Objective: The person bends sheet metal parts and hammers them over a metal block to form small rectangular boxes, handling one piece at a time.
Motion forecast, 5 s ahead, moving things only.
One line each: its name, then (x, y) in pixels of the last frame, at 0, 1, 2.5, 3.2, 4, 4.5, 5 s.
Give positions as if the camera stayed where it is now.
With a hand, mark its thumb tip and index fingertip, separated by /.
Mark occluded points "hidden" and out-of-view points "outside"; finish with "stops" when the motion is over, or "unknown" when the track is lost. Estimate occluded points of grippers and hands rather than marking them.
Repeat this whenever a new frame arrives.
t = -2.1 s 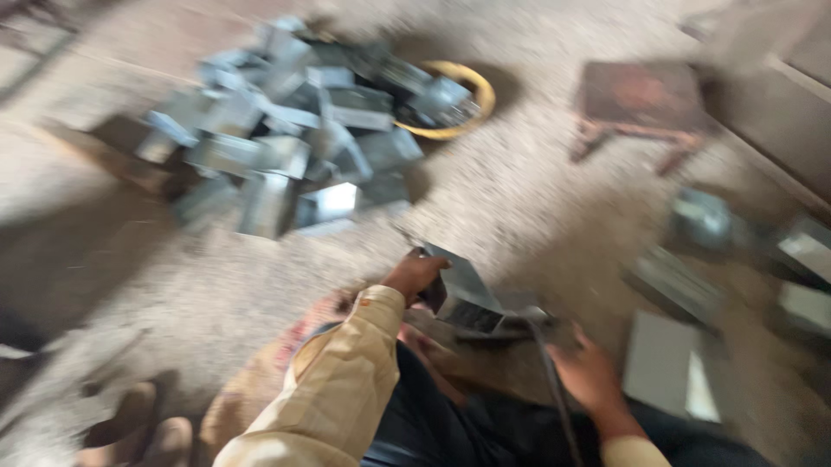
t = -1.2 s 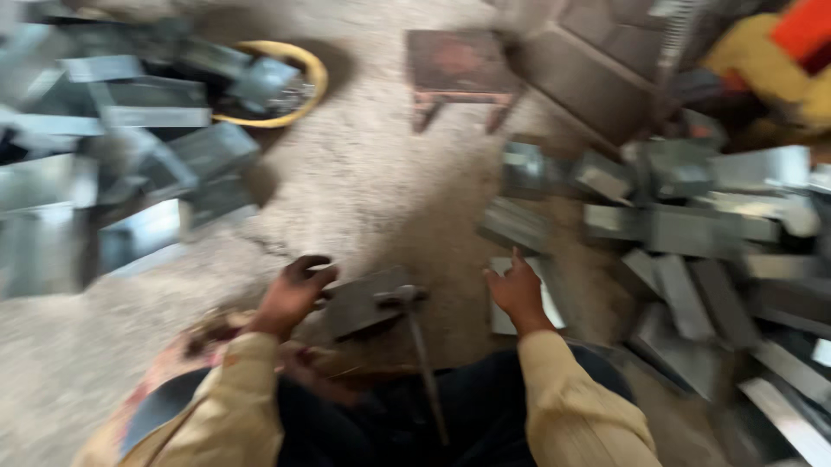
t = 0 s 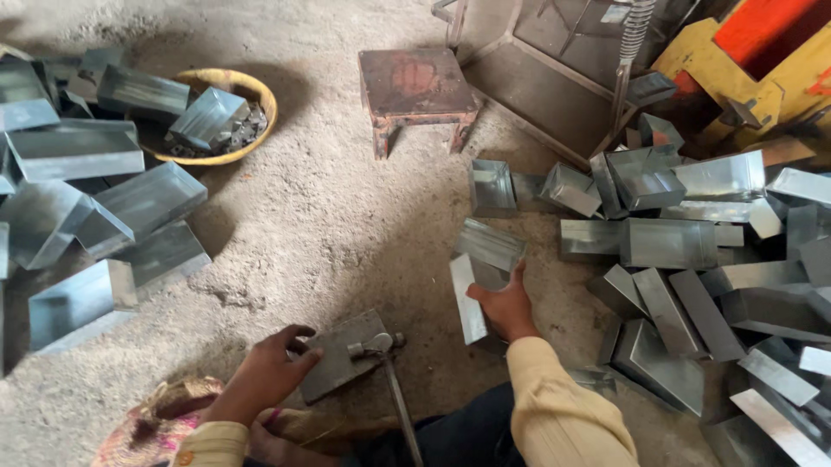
small sheet metal box: (478, 298) (378, 331) (367, 351) (367, 355) (360, 360) (354, 352) (354, 351)
ball-peen hammer: (395, 389) (395, 389) (483, 315) (465, 339) (440, 336) (447, 343) (452, 353)
left hand: (321, 353)/(313, 334) (366, 330)/(356, 324) (354, 337)/(360, 329) (355, 336)/(356, 318) (362, 398)/(363, 318) (359, 388)/(357, 310) (358, 389)/(342, 308)
right hand: (480, 282)/(532, 267) (413, 370)/(450, 319) (474, 347)/(484, 307) (461, 360)/(468, 331) (442, 358)/(452, 320) (448, 366)/(454, 332) (454, 377)/(465, 336)

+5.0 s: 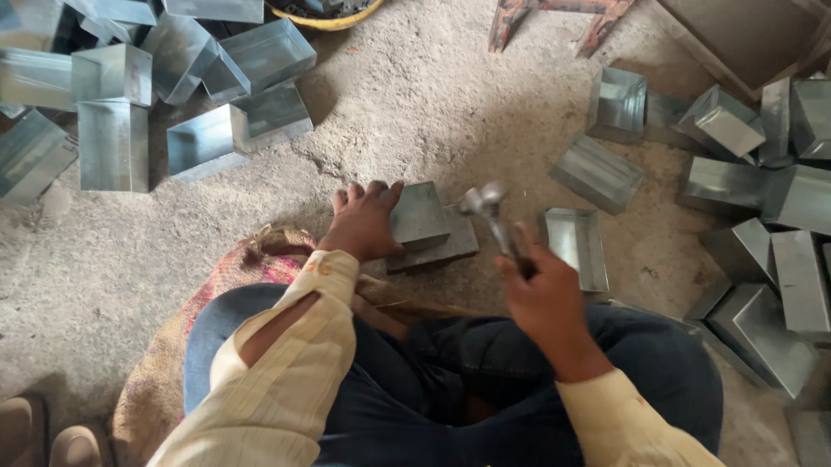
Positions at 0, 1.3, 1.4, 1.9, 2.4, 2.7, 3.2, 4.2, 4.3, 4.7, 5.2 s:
small sheet metal box: (405, 218) (383, 242) (383, 241) (377, 242) (379, 239) (389, 237) (427, 183) (431, 180) (435, 184) (400, 233) (397, 238)
ball-peen hammer: (503, 236) (475, 230) (495, 219) (494, 218) (481, 227) (519, 227) (531, 215) (519, 217) (527, 219) (602, 195) (496, 215)
left hand: (405, 256)/(400, 178) (397, 223)/(364, 199) (396, 223)/(364, 198) (390, 223)/(358, 201) (392, 224)/(360, 198) (404, 233)/(366, 180) (435, 235)/(392, 157) (434, 234)/(401, 156) (433, 235)/(403, 154) (411, 214)/(388, 198) (404, 217)/(381, 201)
right hand: (499, 259)/(520, 223) (473, 256)/(480, 220) (488, 247)/(500, 214) (496, 245)/(510, 206) (473, 249)/(484, 212) (503, 236)/(505, 218) (523, 234)/(530, 209) (521, 251)/(536, 214) (526, 252)/(544, 213) (583, 235)/(607, 194) (491, 238)/(501, 212)

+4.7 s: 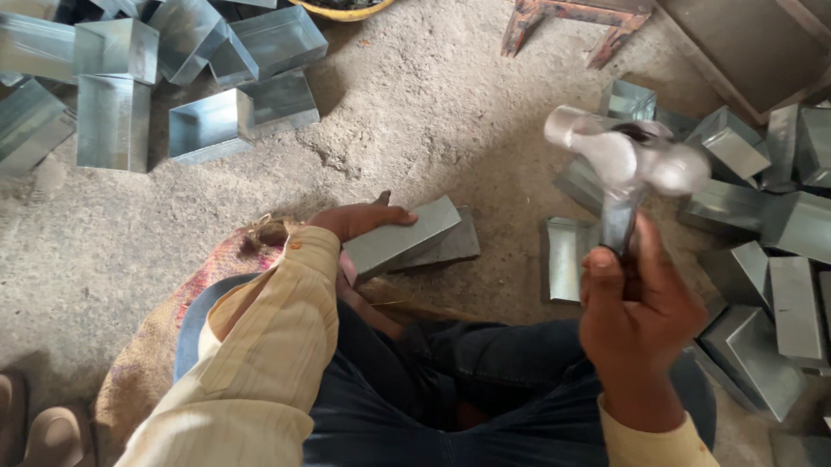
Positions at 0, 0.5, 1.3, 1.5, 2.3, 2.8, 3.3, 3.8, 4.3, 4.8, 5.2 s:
small sheet metal box: (400, 237) (396, 242) (403, 225) (406, 222) (391, 256) (390, 250) (389, 247) (432, 200) (435, 194) (436, 193) (440, 190)
ball-peen hammer: (618, 218) (503, 227) (527, 244) (526, 245) (524, 230) (517, 233) (482, 233) (671, 251) (524, 244) (500, 237) (511, 232)
left hand: (414, 220)/(390, 201) (406, 222)/(382, 203) (405, 259)/(404, 183) (407, 259)/(407, 185) (414, 233)/(376, 206) (414, 226)/(376, 200) (415, 224)/(377, 196) (438, 250)/(408, 167) (437, 247)/(408, 162) (439, 247)/(410, 160) (443, 244)/(411, 157)
right hand: (593, 255)/(620, 216) (495, 250)/(507, 225) (518, 247)/(515, 236) (517, 248)/(514, 238) (509, 247)/(526, 216) (509, 255)/(523, 226) (482, 248)/(493, 223) (642, 255)/(648, 224) (501, 260)/(516, 253) (493, 242)/(509, 225) (492, 242)/(508, 217)

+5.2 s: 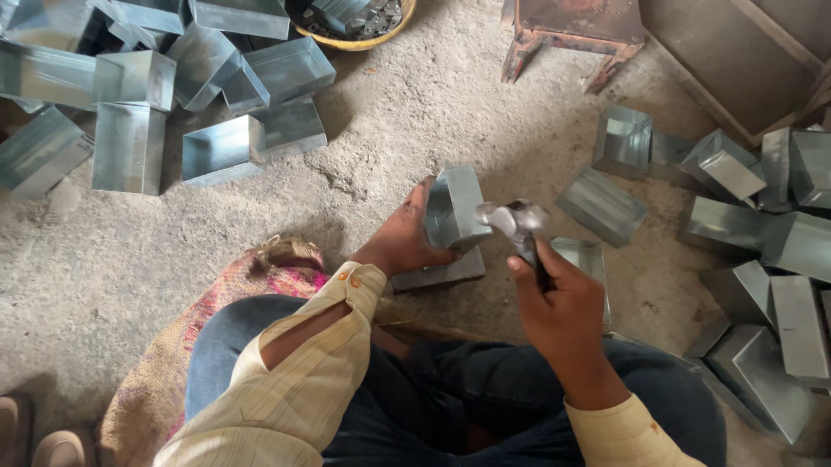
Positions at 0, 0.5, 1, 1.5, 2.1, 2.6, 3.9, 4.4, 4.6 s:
small sheet metal box: (456, 209) (455, 209) (408, 243) (407, 245) (405, 255) (413, 237) (424, 250) stops
ball-peen hammer: (528, 252) (539, 251) (575, 248) (554, 275) (555, 290) (581, 254) (561, 234) (523, 245) (539, 235)
left hand: (459, 262)/(427, 176) (458, 261)/(430, 175) (424, 281)/(428, 206) (450, 258)/(415, 199) (404, 233)/(374, 210) (420, 229)/(430, 215) (444, 274)/(429, 214) (418, 282)/(436, 213) (417, 281)/(435, 212)
right hand: (509, 261)/(525, 237) (505, 265)/(521, 243) (546, 260)/(546, 241) (521, 267)/(516, 264) (527, 265)/(520, 273) (541, 270)/(547, 258) (531, 261)/(538, 247) (508, 261)/(520, 240) (517, 256)/(530, 233)

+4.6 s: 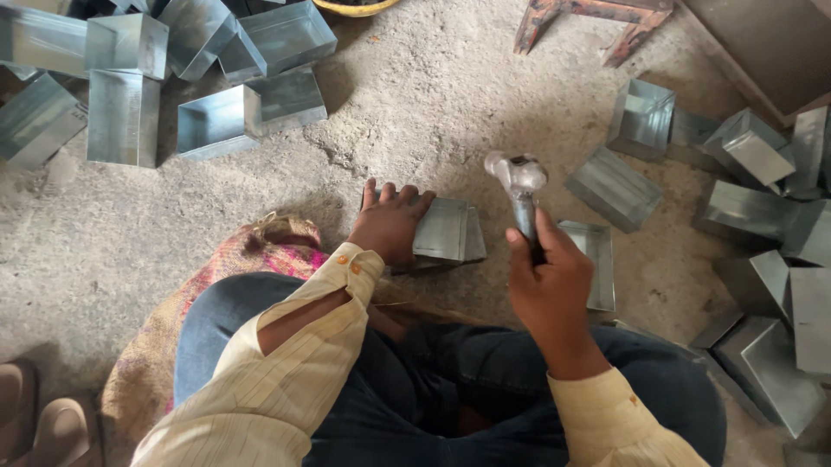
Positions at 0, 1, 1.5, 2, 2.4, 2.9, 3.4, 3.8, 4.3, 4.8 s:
small sheet metal box: (422, 228) (392, 234) (383, 244) (379, 230) outside hidden hidden hidden hidden hidden
shallow sheet metal box: (587, 265) (587, 265) (587, 265) (587, 265) (587, 265) (574, 249) (564, 225) (395, 206) (412, 249) (411, 234)
ball-peen hammer: (525, 214) (786, 262) (514, 229) (484, 268) (476, 271) (476, 271) (476, 271) (476, 271) (532, 256) (549, 240)
left hand: (411, 261)/(430, 191) (407, 220)/(378, 188) (400, 235)/(371, 193) (381, 264)/(377, 173) outside (418, 207)/(402, 180) (432, 208)/(413, 189) (386, 201)/(380, 184) (397, 200)/(389, 201) (435, 216)/(444, 214)
right hand: (509, 236)/(524, 212) (680, 251)/(660, 240) (491, 246)/(497, 219) (471, 252)/(499, 217) (558, 209)/(593, 192) (549, 238)/(614, 221) (548, 226)/(625, 207) (481, 244)/(551, 214) (513, 255)/(538, 231) (531, 239)/(544, 220)

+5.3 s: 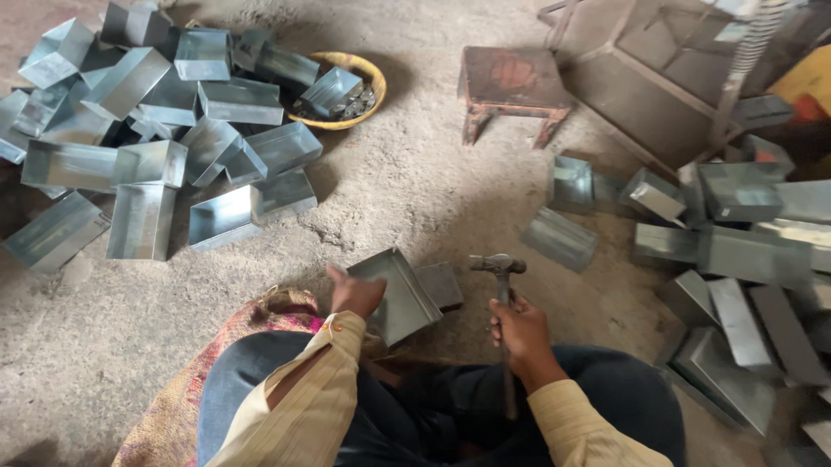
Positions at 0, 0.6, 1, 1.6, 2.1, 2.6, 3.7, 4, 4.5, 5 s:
shallow sheet metal box: (391, 297) (391, 292) (335, 351) outside outside (358, 339) (408, 222) (415, 226) (423, 229) (425, 234)
ball-peen hammer: (504, 307) (551, 353) (681, 435) outside outside (759, 407) (454, 271) (458, 277) (456, 288) (461, 284)
left hand: (379, 282)/(342, 265) (363, 279)/(350, 268) (321, 293)/(325, 283) outside outside (317, 315)/(310, 287) (380, 261)/(372, 238) (389, 268)/(380, 245) (394, 266)/(381, 238) (393, 262)/(389, 251)
right hand: (491, 306)/(495, 298) (525, 346)/(525, 323) (613, 377)/(589, 344) (698, 387)/(651, 363) outside (667, 341)/(659, 340) (462, 299)/(464, 279) (464, 306)/(467, 286) (464, 313)/(468, 298) (465, 309)/(472, 295)

